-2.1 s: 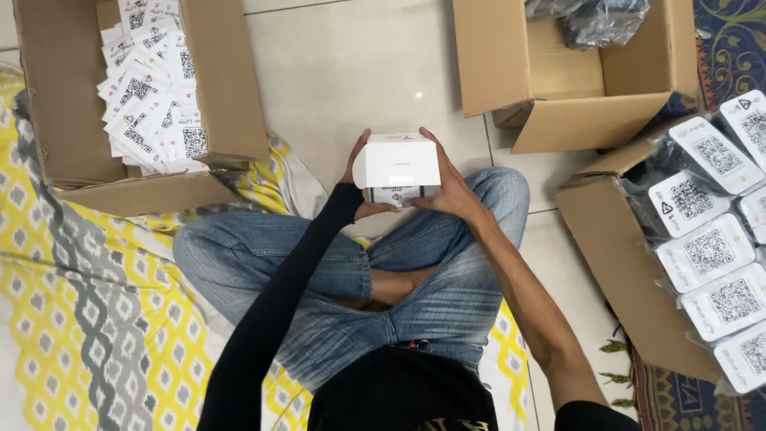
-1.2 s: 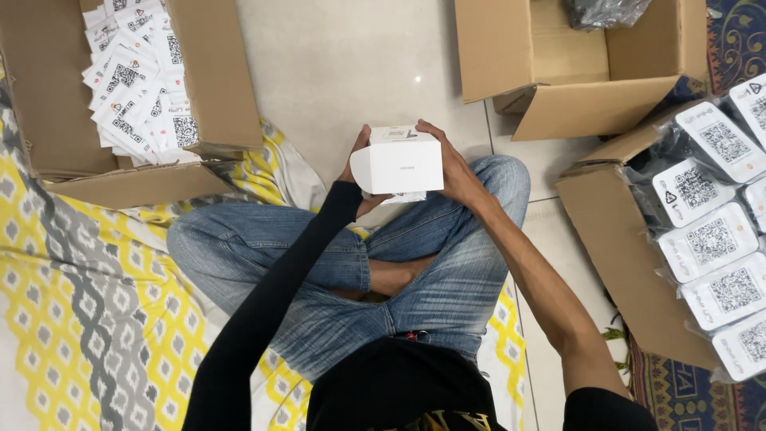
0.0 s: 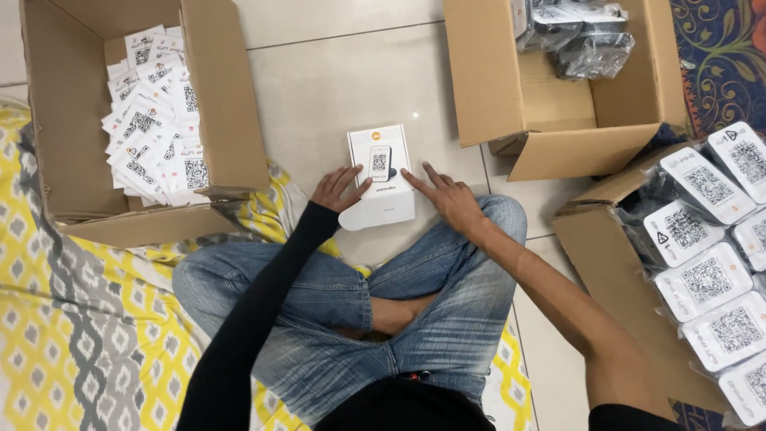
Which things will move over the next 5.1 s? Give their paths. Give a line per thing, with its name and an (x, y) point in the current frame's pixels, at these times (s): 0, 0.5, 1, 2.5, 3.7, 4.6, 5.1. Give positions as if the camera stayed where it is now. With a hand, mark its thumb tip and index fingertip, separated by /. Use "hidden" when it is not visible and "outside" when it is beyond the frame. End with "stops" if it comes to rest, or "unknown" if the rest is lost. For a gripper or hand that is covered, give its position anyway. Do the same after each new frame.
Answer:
white product box: hidden hidden (77, 343) (77, 343) (126, 326) (375, 185) (378, 187)
left hand: (351, 198)/(368, 178) (378, 222)/(356, 191) (372, 219)/(353, 189) (367, 215)/(345, 170) (108, 340)/(110, 347) (374, 210)/(376, 210) (373, 224)/(381, 235)
right hand: (439, 195)/(407, 171) (399, 209)/(408, 180) (405, 208)/(411, 174) (403, 215)/(396, 173) (165, 357)/(157, 304) (401, 187)/(404, 165) (396, 277)/(396, 261)

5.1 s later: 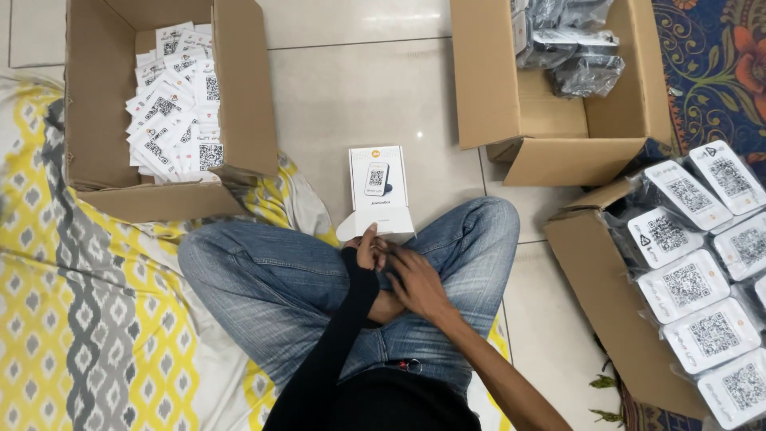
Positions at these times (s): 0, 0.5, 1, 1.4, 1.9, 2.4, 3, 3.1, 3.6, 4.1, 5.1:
left hand: (372, 228)/(379, 240) (371, 211)/(377, 222) (385, 158)/(380, 121) (372, 224)/(377, 163) (377, 212)/(385, 162) (378, 216)/(382, 163) (376, 220)/(377, 209) (375, 222)/(376, 207) (381, 213)/(376, 187) (373, 204)/(383, 183) (389, 219)/(387, 189)
right hand: (390, 278)/(391, 262) (381, 230)/(384, 223) (395, 233)/(379, 208) (391, 225)/(396, 223) (391, 223)/(389, 217) (398, 208)/(387, 185) (396, 206)/(388, 185) (396, 204)/(388, 185) (412, 192)/(403, 184) (390, 239)/(386, 220) (397, 244)/(393, 228)

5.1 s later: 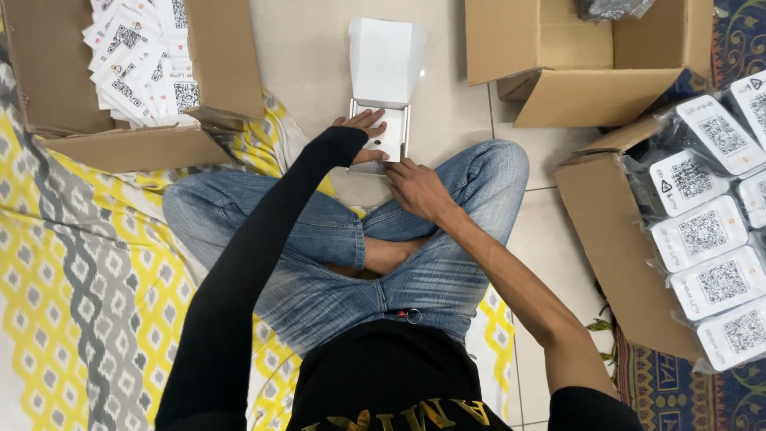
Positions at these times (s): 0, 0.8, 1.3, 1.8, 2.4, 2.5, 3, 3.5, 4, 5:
white product box: (379, 129) (411, 126) (402, 128) (394, 110) (394, 110) (394, 110) (394, 110) (394, 110) (394, 110) (389, 97)
plastic-wrapped QR code device: hidden hidden outside (535, 51) (397, 133) (398, 127) (402, 125) (415, 121) (415, 121) hidden
white QR code card: (186, 92) (186, 92) (186, 92) (186, 92) (186, 92) (186, 92) (186, 92) (186, 92) (202, 97) (395, 118)
left hand: (385, 159)/(383, 125) (395, 142)/(398, 113) (391, 156)/(389, 101) (477, 115)/(475, 17) (388, 168)/(369, 106) (383, 165)/(374, 105) (382, 162)/(389, 126) (173, 75)/(161, 49) (210, 91)/(188, 84) (379, 112)/(352, 99)
right hand: (393, 188)/(389, 170) (417, 178)/(414, 171) outside (602, 6)/outside (419, 166)/(415, 118) (420, 164)/(411, 118) (421, 161)/(414, 130) (210, 80)/(190, 71) (186, 70)/(171, 72) (405, 104)/(430, 69)

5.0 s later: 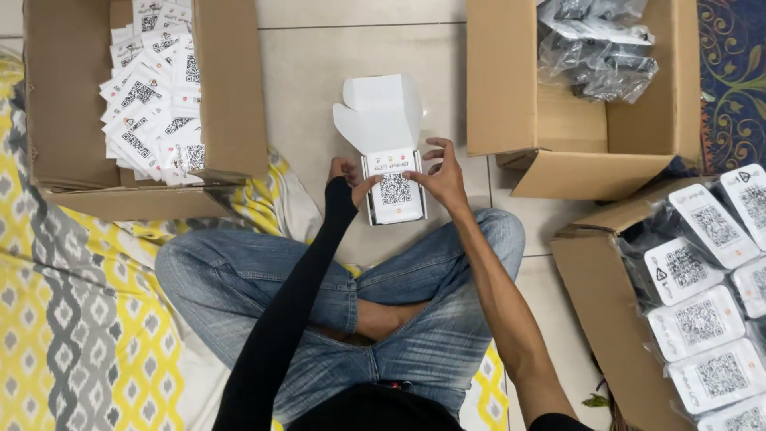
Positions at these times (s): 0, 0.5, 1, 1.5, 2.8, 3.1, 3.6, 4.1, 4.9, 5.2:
white product box: (389, 168) (395, 177) (401, 188) (402, 189) (390, 177) (390, 180) (387, 180) (388, 174) outside outside
white QR code card: (394, 186) (396, 203) (396, 203) (396, 203) hidden hidden hidden hidden hidden hidden
left hand: (379, 179)/(353, 166) (374, 182)/(359, 144) (383, 186)/(369, 150) (381, 191)/(373, 150) (328, 202)/(357, 170) (375, 221)/(363, 186) (365, 218)/(356, 184) (372, 217)/(374, 179) (254, 193)/(214, 145) (67, 278)/(6, 264)
right hand: (404, 175)/(429, 143) (411, 177)/(422, 136) (419, 196)/(421, 154) (417, 206)/(422, 157) (434, 194)/(421, 154) (402, 218)/(417, 182) (406, 220)/(414, 186) (403, 215)/(399, 190) (268, 217)/(246, 166) (136, 298)/(109, 267)

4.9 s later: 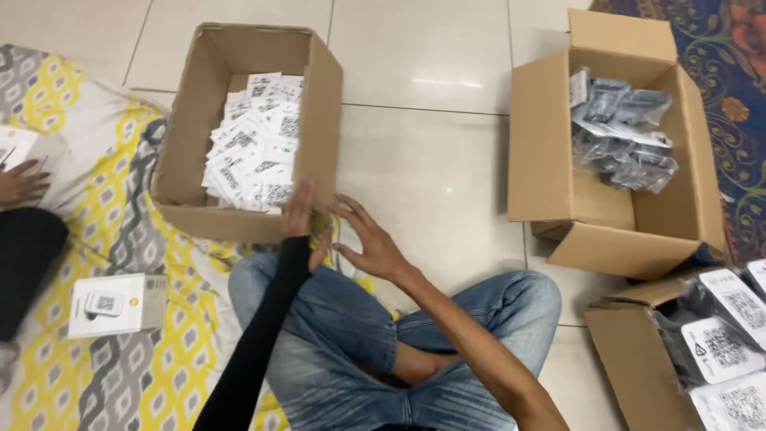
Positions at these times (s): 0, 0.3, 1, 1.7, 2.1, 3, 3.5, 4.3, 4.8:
white product box: (117, 305) (117, 305) (186, 309) (428, 238) (433, 238) (444, 236) (446, 250) (441, 246) (441, 245)
left hand: (327, 229)/(311, 184) (153, 276)/(117, 253) (176, 321)/(170, 305) (411, 259)/(400, 244) (418, 275)/(392, 261) (431, 225)/(432, 214) (428, 263)/(436, 255) (420, 277)/(435, 251) (431, 253)/(444, 241)
right hand: (338, 248)/(333, 203) (209, 301)/(196, 270) (200, 308)/(223, 264) (449, 252)/(452, 240) (448, 269)/(459, 252) (436, 269)/(432, 244) (431, 296)/(434, 284) (447, 302)/(443, 288) (434, 297)/(432, 276)

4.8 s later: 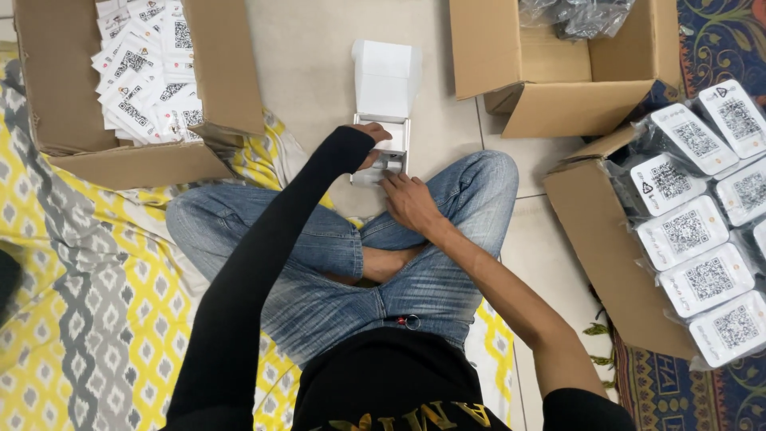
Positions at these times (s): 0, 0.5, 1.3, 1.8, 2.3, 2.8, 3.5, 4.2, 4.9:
white product box: (381, 141) (382, 143) (382, 141) (387, 138) (386, 132) (396, 147) (381, 153) stops
plastic-wrapped QR code device: outside outside outside outside outside outside (579, 4) (389, 308) (384, 170)
left hand: (376, 154)/(387, 137) (378, 153)/(381, 144) (382, 156)/(381, 144) (383, 173)/(388, 141) (384, 153)/(388, 115) (403, 175)/(402, 140) (512, 73)/(526, 44) (389, 286)/(389, 252) (364, 172)/(356, 150)
right hand: (388, 200)/(382, 178) (390, 196)/(382, 181) (396, 190)/(387, 177) (395, 204)/(391, 181) (407, 150)/(399, 94) (416, 147)/(421, 103) (599, 10)/(598, 7) (406, 269)/(398, 261) (397, 205)/(404, 150)

